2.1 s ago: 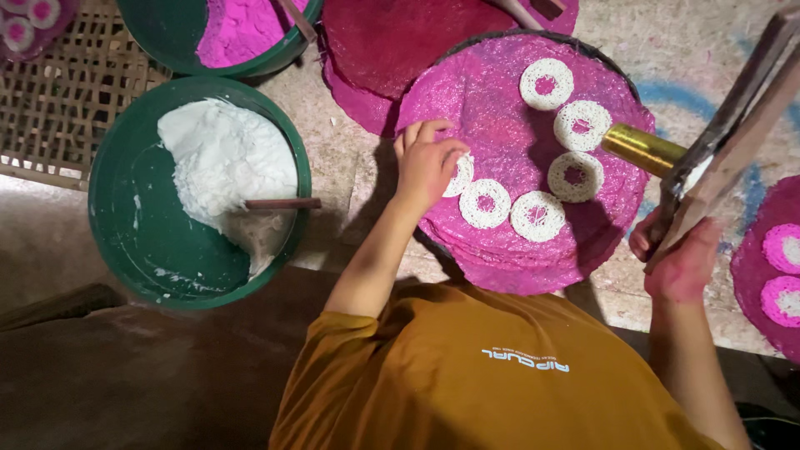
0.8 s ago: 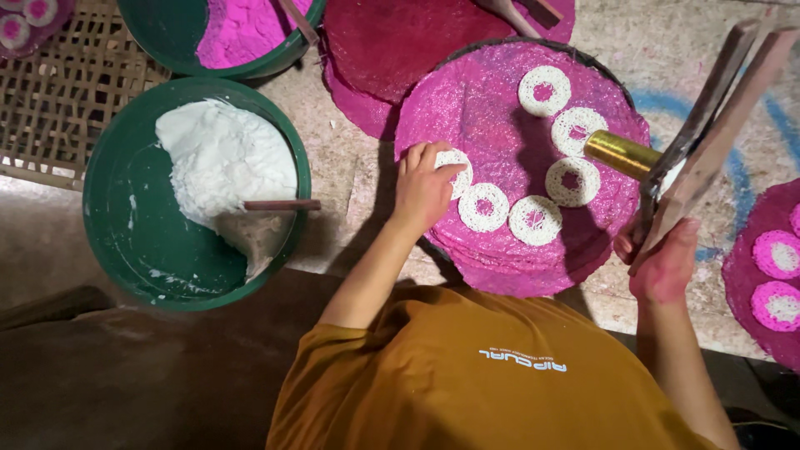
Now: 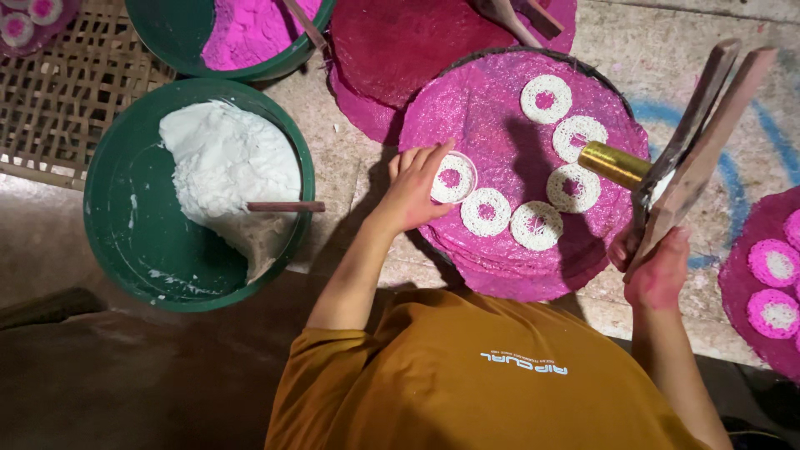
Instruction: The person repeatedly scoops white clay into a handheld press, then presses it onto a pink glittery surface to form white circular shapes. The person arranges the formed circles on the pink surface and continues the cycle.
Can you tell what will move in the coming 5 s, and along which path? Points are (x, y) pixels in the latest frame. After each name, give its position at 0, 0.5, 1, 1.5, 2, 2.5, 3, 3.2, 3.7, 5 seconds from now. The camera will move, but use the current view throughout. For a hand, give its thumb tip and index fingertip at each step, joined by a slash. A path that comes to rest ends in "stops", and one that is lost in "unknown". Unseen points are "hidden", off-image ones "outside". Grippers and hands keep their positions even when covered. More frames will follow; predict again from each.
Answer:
wooden press with brass barrel: (665, 185) (680, 195) (480, 322) (398, 420) (221, 358) (187, 282) (190, 283) (192, 274) (248, 250) (161, 232)
thin ring mold: (452, 177) (512, 165) (515, 179) stops
wooden-handled spatula for white clay: (272, 206) (272, 206) (272, 206) (272, 206) (275, 208) (277, 210) (306, 256) (296, 282) (268, 244) (271, 210)
left hand: (452, 209)/(449, 139) (504, 196)/(522, 120) (492, 310)/(511, 290) (356, 378)/(398, 340) (196, 415)/(239, 356) (230, 284)/(223, 280) (225, 272)/(186, 265) (222, 267)/(185, 255) (271, 249)/(230, 217) (206, 216)/(97, 220)
right hand: (693, 229)/(640, 233) (705, 242)/(650, 238) (544, 355)/(565, 289) (425, 429)/(430, 375) (332, 213)/(286, 231) (311, 212)/(308, 201) (348, 235)/(296, 255) (343, 264)/(302, 277) (297, 240)/(292, 217) (315, 221)/(274, 202)

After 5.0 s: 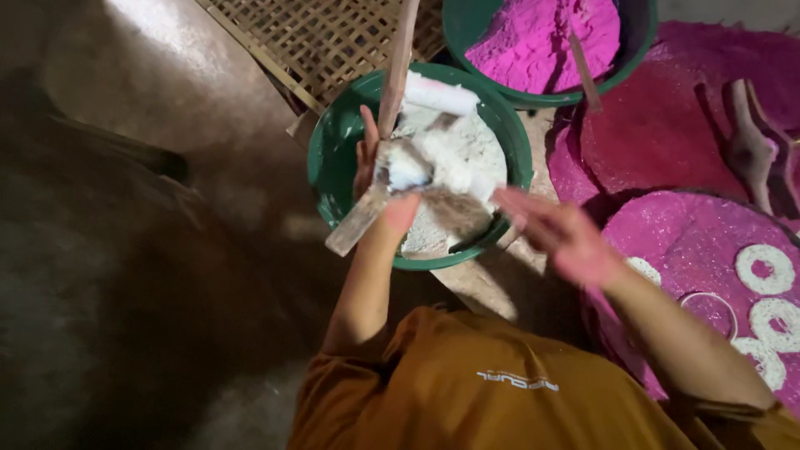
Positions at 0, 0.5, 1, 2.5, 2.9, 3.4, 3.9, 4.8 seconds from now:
wooden press with brass barrel: (398, 153) (357, 138) (562, 237) outside (733, 329) (725, 291) (736, 292) outside
thin ring mold: (708, 319) (708, 319) (708, 319) (708, 319) (708, 319) (708, 319) (708, 319) (689, 288)
wooden-handled spatula for white clay: (488, 195) (452, 213) (451, 191) stops
round tray with pink glittery mats: (706, 300) (706, 300) (706, 300) (643, 290) (670, 289) stops
left hand: (429, 163)/(375, 115) (383, 146)/(341, 112) (520, 287)/(550, 271) (556, 237)/(558, 206) (691, 184)/(786, 202) (658, 180)/(675, 189) (671, 187)/(679, 198) (677, 301)/(712, 252)
right hand: (517, 227)/(494, 190) (485, 237)/(462, 210) (699, 174)/(609, 128) outside/(789, 398) (794, 391)/(702, 381) (775, 325)/(731, 363) (783, 323)/(758, 367) outside

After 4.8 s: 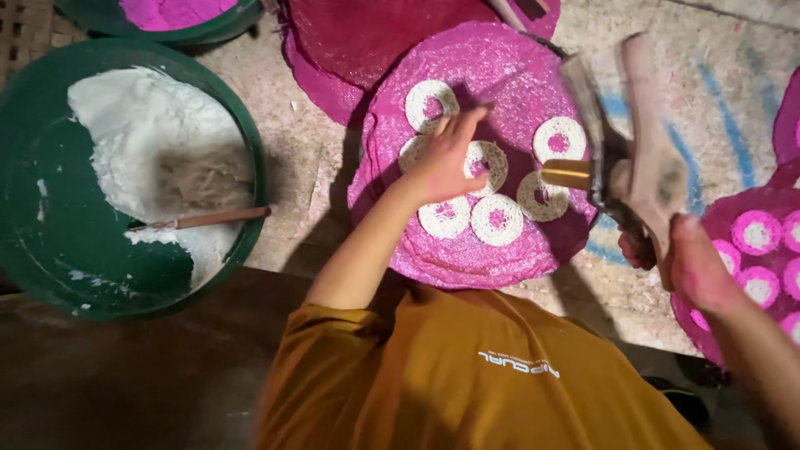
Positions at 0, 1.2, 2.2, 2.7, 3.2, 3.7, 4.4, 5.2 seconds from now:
wooden press with brass barrel: (628, 177) (686, 222) (536, 111) (542, 103) (533, 111) (706, 149) (678, 219) (447, 404)
thin ring mold: (482, 167) (517, 115) (517, 130) (517, 130) (517, 130) (518, 128) (462, 68) (462, 68)
left hand: (492, 172)/(492, 110) (507, 147)/(523, 68) (419, 21)/(446, 49) (448, 29)/(458, 49) (446, 31)/(459, 49) (518, 164)/(506, 85) (578, 223)/(622, 119) (411, 371)/(419, 349)
right hand: (689, 210)/(627, 225) (720, 282)/(648, 249) (567, 119)/(575, 164) (577, 113)/(589, 132) (569, 120)/(576, 156) (750, 192)/(682, 201) (686, 277)/(667, 281) outside/(537, 403)

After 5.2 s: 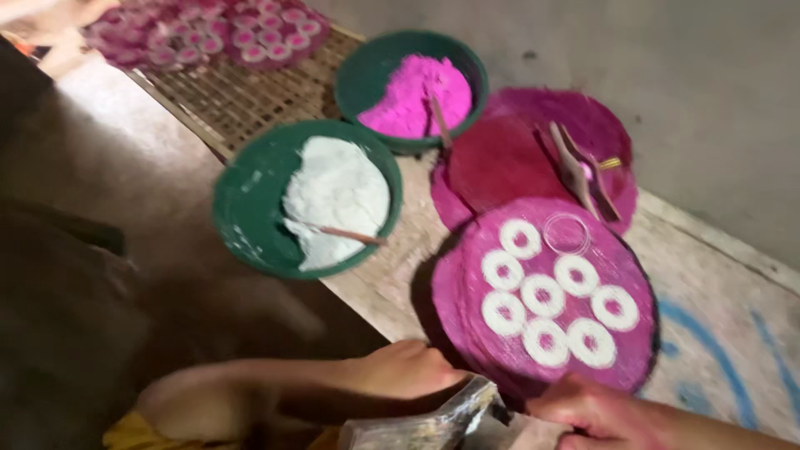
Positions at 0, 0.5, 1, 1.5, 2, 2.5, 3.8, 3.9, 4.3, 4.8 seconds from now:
wooden press with brass barrel: (475, 423) (324, 236) (237, 198) (227, 195) (286, 198) (320, 210) (301, 164) (289, 155) (284, 172) (268, 172)
wooden-handled spatula for white clay: (338, 233) (340, 226) (342, 220) (339, 239) (372, 205) (370, 208) (349, 201) (349, 219) (380, 157) (359, 169)
left hand: (448, 396)/(459, 388) (290, 261)/(328, 253) (258, 196)/(225, 176) (249, 194)/(215, 175) (288, 193)/(269, 167) (333, 222)/(325, 195) (314, 170)/(276, 132) (310, 169)/(291, 139) (287, 208)/(282, 180) (263, 211)/(267, 184)
right hand: (568, 445)/(560, 446) (425, 194)/(396, 177) (322, 222)/(312, 224) (340, 229)/(321, 234) (382, 205)/(373, 206) (398, 209)/(370, 185) (352, 208)/(341, 182) (363, 221)/(353, 202) (381, 173)/(369, 151) (359, 176)/(345, 153)

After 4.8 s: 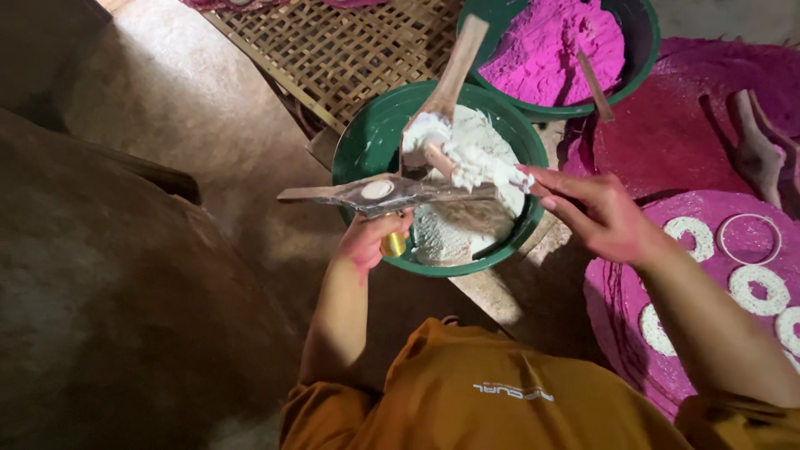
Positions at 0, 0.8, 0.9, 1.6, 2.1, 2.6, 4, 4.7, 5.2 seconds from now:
wooden press with brass barrel: (406, 177) (548, 254) (592, 282) (777, 404) outside outside (744, 292) (730, 276) (700, 274)
wooden-handled spatula for white clay: (519, 179) hidden hidden (442, 228) stops
round tray with pink glittery mats: (710, 306) (710, 306) (710, 306) (710, 306) (672, 299) (702, 320) (765, 312) stops
left hand: (400, 225)/(403, 191) (511, 310)/(538, 283) (557, 314)/(583, 271) (730, 412)/(749, 398) (679, 189)/(665, 171) (594, 279)/(577, 255) (678, 172)/(709, 194) (661, 172)/(676, 192) (640, 175)/(655, 195)
right hand: (544, 202)/(525, 169) (672, 192)/(576, 164) (753, 250)/(699, 181) outside/(796, 413) outside outside (799, 327)/(742, 362) (764, 303)/(751, 344) (733, 310)/(718, 349)

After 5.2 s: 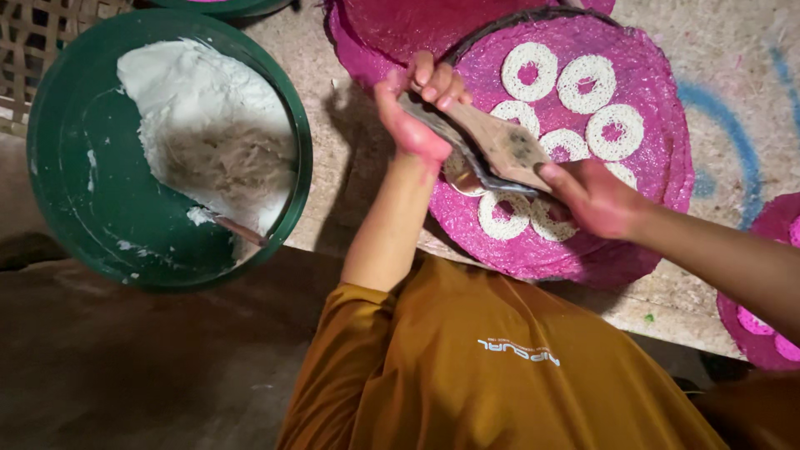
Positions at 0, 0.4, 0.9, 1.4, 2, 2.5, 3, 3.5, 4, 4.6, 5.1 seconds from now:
wooden press with brass barrel: (502, 150) (642, 137) (712, 194) (713, 204) (552, 123) (498, 101) (494, 82) (528, 82) (632, 89) (608, 152) (482, 356)
thin ring mold: (465, 175) (471, 169) (476, 134) (478, 110) (478, 117) (478, 124) (478, 124) (478, 124) (486, 124) (414, 214) hidden
left hand: (395, 70)/(421, 87) (482, 173)/(471, 106) (483, 169)/(463, 82) (476, 145)/(474, 54) (431, 9)/outside (365, 25)/(406, 48) outside/(407, 23) outside/(451, 17) (472, 155)/(484, 71) (422, 225)/(388, 155) (497, 342)/(513, 315)
right hand: (545, 168)/(553, 204) (707, 174)/(671, 213) (751, 242)/(673, 241) (756, 256)/(671, 250) (603, 128)/(580, 181) (539, 103)/(556, 154) (532, 87)/(537, 114) (573, 87)/(581, 120) (691, 129)/(659, 175) (630, 216)/(611, 209) (549, 387)/(567, 298)

